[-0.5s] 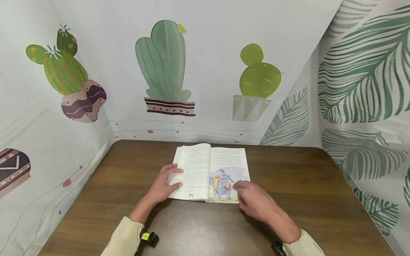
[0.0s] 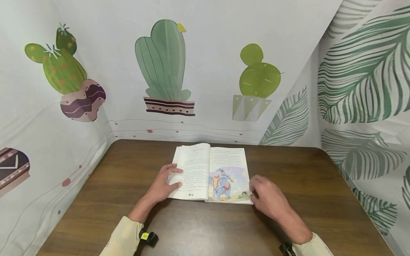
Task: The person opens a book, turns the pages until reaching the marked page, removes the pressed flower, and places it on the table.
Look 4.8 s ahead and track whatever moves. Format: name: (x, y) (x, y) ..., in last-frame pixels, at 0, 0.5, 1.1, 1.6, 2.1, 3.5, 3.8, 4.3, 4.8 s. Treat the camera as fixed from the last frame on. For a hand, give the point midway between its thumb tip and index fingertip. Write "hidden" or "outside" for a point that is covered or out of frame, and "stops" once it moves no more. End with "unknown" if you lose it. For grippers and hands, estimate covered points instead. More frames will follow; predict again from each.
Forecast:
left hand: (182, 179) (182, 176) (177, 169) (178, 174) (178, 174) (181, 178) (181, 178) (177, 167) (178, 173)
right hand: (255, 194) (231, 182) (203, 187) (209, 190) (219, 199) (249, 183) (230, 182) (206, 186) (208, 192)

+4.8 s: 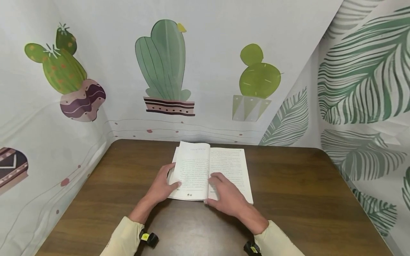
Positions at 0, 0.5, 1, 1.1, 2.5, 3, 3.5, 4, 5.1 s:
right hand: (208, 192) (221, 199) (243, 192) (248, 190) (201, 188) (207, 185) (228, 181) (234, 183) (235, 183)

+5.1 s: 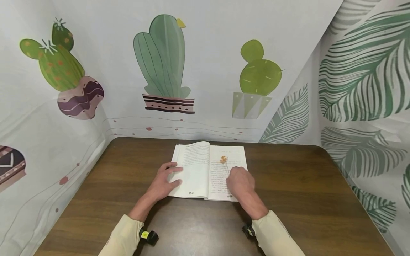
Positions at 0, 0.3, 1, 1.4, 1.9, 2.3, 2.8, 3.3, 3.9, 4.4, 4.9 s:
pressed orange flower: (226, 165) (233, 164) (244, 161) (256, 161) (264, 160) (267, 162) stops
right hand: (235, 180) (242, 178) (255, 176) (266, 176) (273, 176) (275, 178) (276, 179) (277, 178) (265, 181) (254, 178) (250, 174)

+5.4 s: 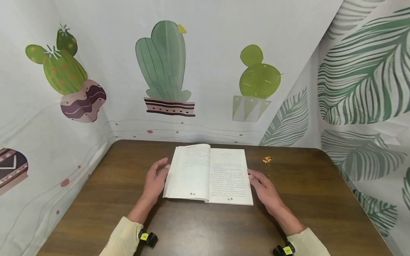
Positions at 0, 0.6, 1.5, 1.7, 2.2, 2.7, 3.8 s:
yellow paperback book: (209, 174) (210, 173) (212, 172) (214, 172) (222, 173) (228, 173) (228, 175)
left hand: (168, 163) (159, 158) (182, 166) (188, 168) (200, 174) (208, 184) (210, 196)
right hand: (251, 174) (252, 172) (252, 172) (253, 172) (253, 171) (254, 171) (248, 183)

